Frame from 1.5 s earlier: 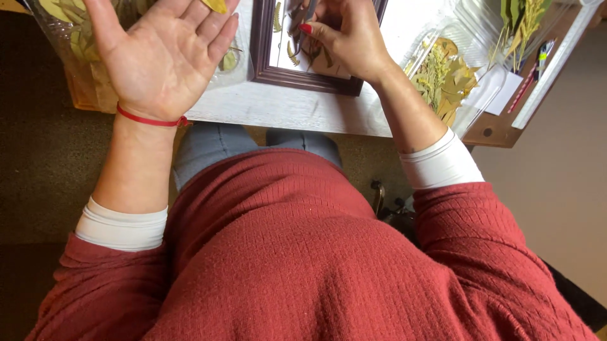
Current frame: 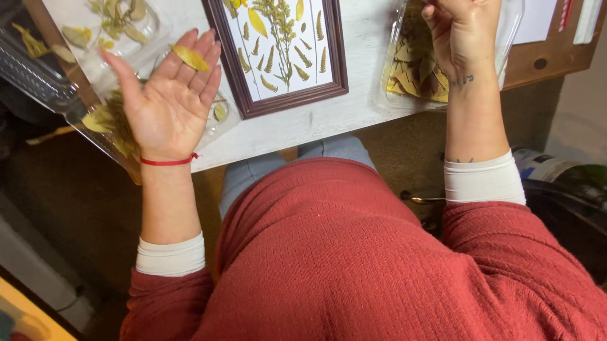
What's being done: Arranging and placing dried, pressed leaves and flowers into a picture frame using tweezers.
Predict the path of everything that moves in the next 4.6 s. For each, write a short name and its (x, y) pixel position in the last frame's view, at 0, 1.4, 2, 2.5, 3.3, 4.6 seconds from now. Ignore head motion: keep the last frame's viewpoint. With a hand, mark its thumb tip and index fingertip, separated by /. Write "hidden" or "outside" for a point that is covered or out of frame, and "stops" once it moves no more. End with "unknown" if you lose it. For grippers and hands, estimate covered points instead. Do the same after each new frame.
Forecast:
metal tweezers: hidden (427, 15) (484, 34) (510, 26) (307, 30) (321, 124)
long yellow leaf: (190, 58) (387, 35) hidden hidden hidden hidden
left hand: (105, 60)/(192, 44) (210, 31)/(286, 59) (142, 20)/(237, 30) (185, 73)/(185, 56) (9, 228)/(26, 222) (153, 11)/outside
right hand: outside (432, 14)/(444, 2) (483, 37)/(498, 25) (505, 28)/(532, 10) (309, 9)/(304, 12) (295, 134)/(322, 107)

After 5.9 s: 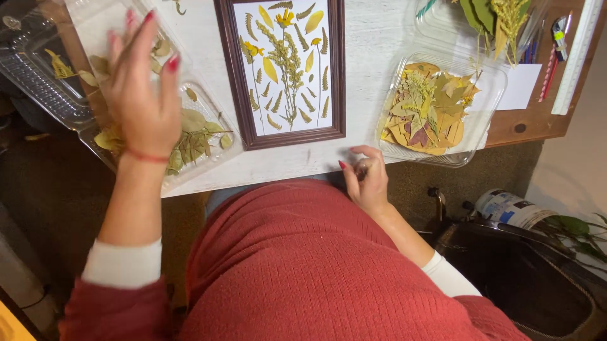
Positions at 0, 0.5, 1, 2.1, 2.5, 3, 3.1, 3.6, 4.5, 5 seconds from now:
metal tweezers: (359, 169) (412, 123) (443, 77) (200, 89) (179, 80) (171, 81) (179, 79) (183, 86) (146, 114) (152, 118)
left hand: (168, 56)/(150, 23) (91, 184)/(70, 171) (93, 186)/(86, 175) (105, 184)/(100, 175) (110, 185)/(102, 177) (112, 185)/(102, 176) (113, 185)/(104, 176) (112, 184)/(103, 175) (117, 185)/(109, 177) (118, 185)/(109, 177)
right hand: (343, 162)/(358, 164) (403, 116)/(391, 118) (458, 71)/(433, 72) (199, 100)/(199, 88) (180, 95)/(178, 80) (174, 97)/(167, 80) (179, 95)/(175, 80) (181, 98)/(184, 88) (156, 122)/(148, 115) (162, 126)/(143, 118)

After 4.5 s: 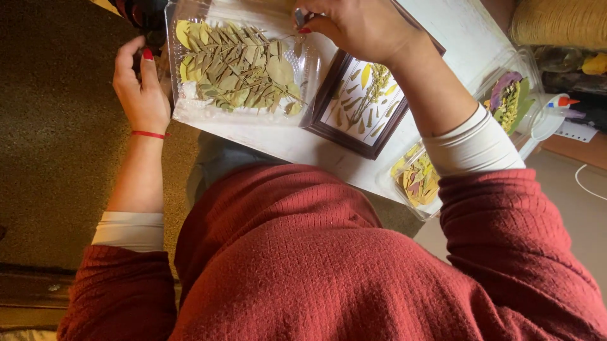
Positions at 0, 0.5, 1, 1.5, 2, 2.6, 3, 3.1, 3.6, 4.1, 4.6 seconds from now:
metal tweezers: (302, 17) (295, 24) (408, 27) (443, 90) (423, 44) (413, 48) (412, 50) (411, 50) (419, 58) (426, 65) (395, 53)
small pale dried leaf: hidden hidden (373, 39) (414, 75) (392, 43) (380, 42) (379, 43) (378, 43) (396, 52) (412, 60) (382, 47)
left hand: (146, 55)/(142, 40) (148, 55)/(144, 40) (148, 55)/(145, 39) (143, 46)/(148, 35) (144, 48)/(151, 39) stops
right hand: (304, 31)/(302, 19) (297, 38)/(286, 17) (404, 36)/(412, 33) (440, 91)/(442, 97) (415, 46)/(418, 46) (410, 50)/(412, 49) (410, 52)/(412, 51) (409, 52)/(412, 54) (414, 45)/(417, 52) (445, 67)/(445, 76) (415, 50)/(408, 61)

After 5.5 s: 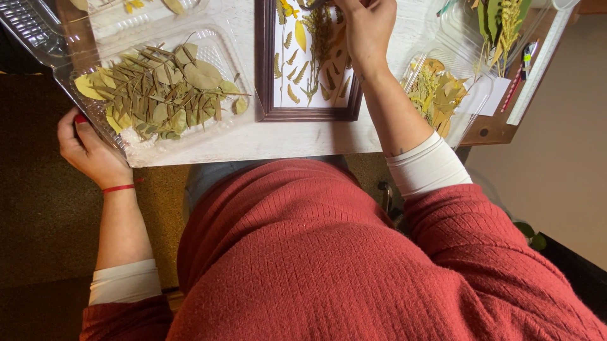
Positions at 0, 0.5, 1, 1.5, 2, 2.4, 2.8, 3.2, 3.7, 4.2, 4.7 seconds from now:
metal tweezers: (318, 4) (315, 19) (312, 35) (309, 52) (246, 64) (217, 86) (181, 92) (166, 97) (282, 57) (360, 64) (362, 76)
green sprig with oval leaflets: hidden hidden hidden hidden hidden hidden hidden hidden (226, 60) (312, 59) (319, 61)
left hand: (80, 121)/(83, 109) (80, 121)/(83, 108) (76, 112)/(81, 102) (71, 119)/(70, 108) (66, 121)/(59, 110) (84, 152)/(68, 150) (99, 136)/(85, 128) (83, 147)/(65, 137) (161, 98)/(157, 85) (296, 63)/(311, 60) (319, 71)/(321, 72)
right hand: outside/(344, 7) outside/(362, 2) outside/(450, 15) (307, 61)/(311, 47) (239, 74)/(246, 60) (219, 93)/(216, 87) (189, 119)/(194, 98) (188, 120)/(186, 100) (263, 94)/(285, 76) (337, 89)/(356, 78) (349, 93)/(354, 83)

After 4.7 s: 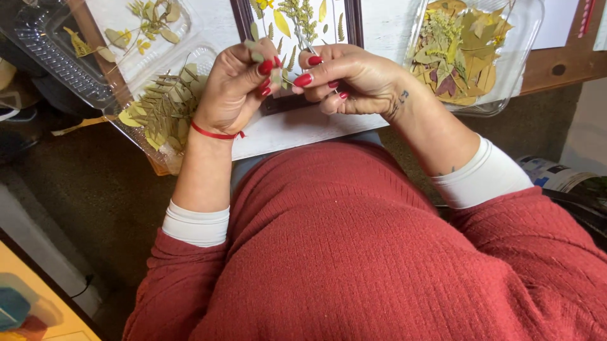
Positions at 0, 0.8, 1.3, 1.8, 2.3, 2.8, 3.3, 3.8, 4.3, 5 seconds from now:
metal tweezers: (318, 60) (338, 45) (326, 62) (319, 65) (311, 67) (309, 67) (322, 59) (299, 79) (280, 135) (336, 56)
green sprig with oval leaflets: (267, 60) (250, 47) (257, 56) (259, 62) (259, 69) (253, 70) (171, 100) (181, 104) (167, 103) (167, 103)
left hand: (267, 69)/(273, 69) (248, 62)/(253, 56) (251, 69)/(257, 61) (249, 73)/(255, 64) (247, 75)/(254, 67) (237, 75)/(242, 67) (172, 113)/(166, 108) (173, 113)/(169, 109) (188, 100)/(249, 87) (163, 77)/(268, 86)
right hand: (307, 81)/(314, 69) (320, 58)/(336, 49) (290, 76)/(317, 57) (283, 80)/(307, 58) (279, 84)/(297, 63) (277, 82)/(297, 66) (296, 81)/(318, 69) (285, 93)/(300, 84) (255, 103)/(260, 106) (372, 14)/(352, 43)

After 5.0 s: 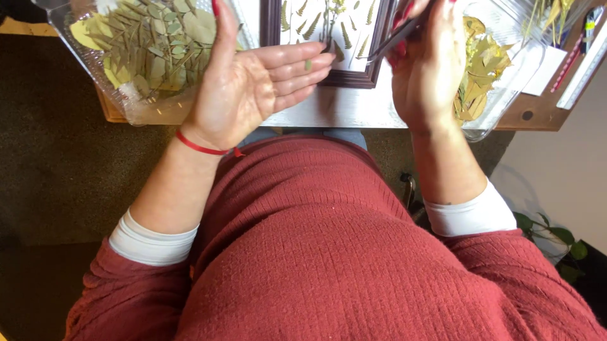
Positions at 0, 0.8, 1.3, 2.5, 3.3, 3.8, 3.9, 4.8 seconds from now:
metal tweezers: (398, 36) (353, 38) (399, 34) (377, 40) (416, 53) (433, 52) (435, 52) (395, 102)
tiny green leaflet: (308, 65) (320, 75) (352, 57) (351, 51) (352, 55) (352, 55) (352, 55) hidden
left hand: outside/(319, 48) (238, 3)/(326, 63) (236, 9)/(313, 57) outside/(277, 48) outside/(282, 49) (187, 6)/(263, 53) (184, 10)/(259, 52) (327, 131)/(348, 73)
right hand: (456, 1)/(421, 27) (348, 39)/(366, 3) (379, 40)/(399, 24) (367, 40)/(385, 36) (406, 52)/(426, 47) (426, 50)/(444, 46) (428, 50)/(445, 45) (393, 104)/(391, 104)

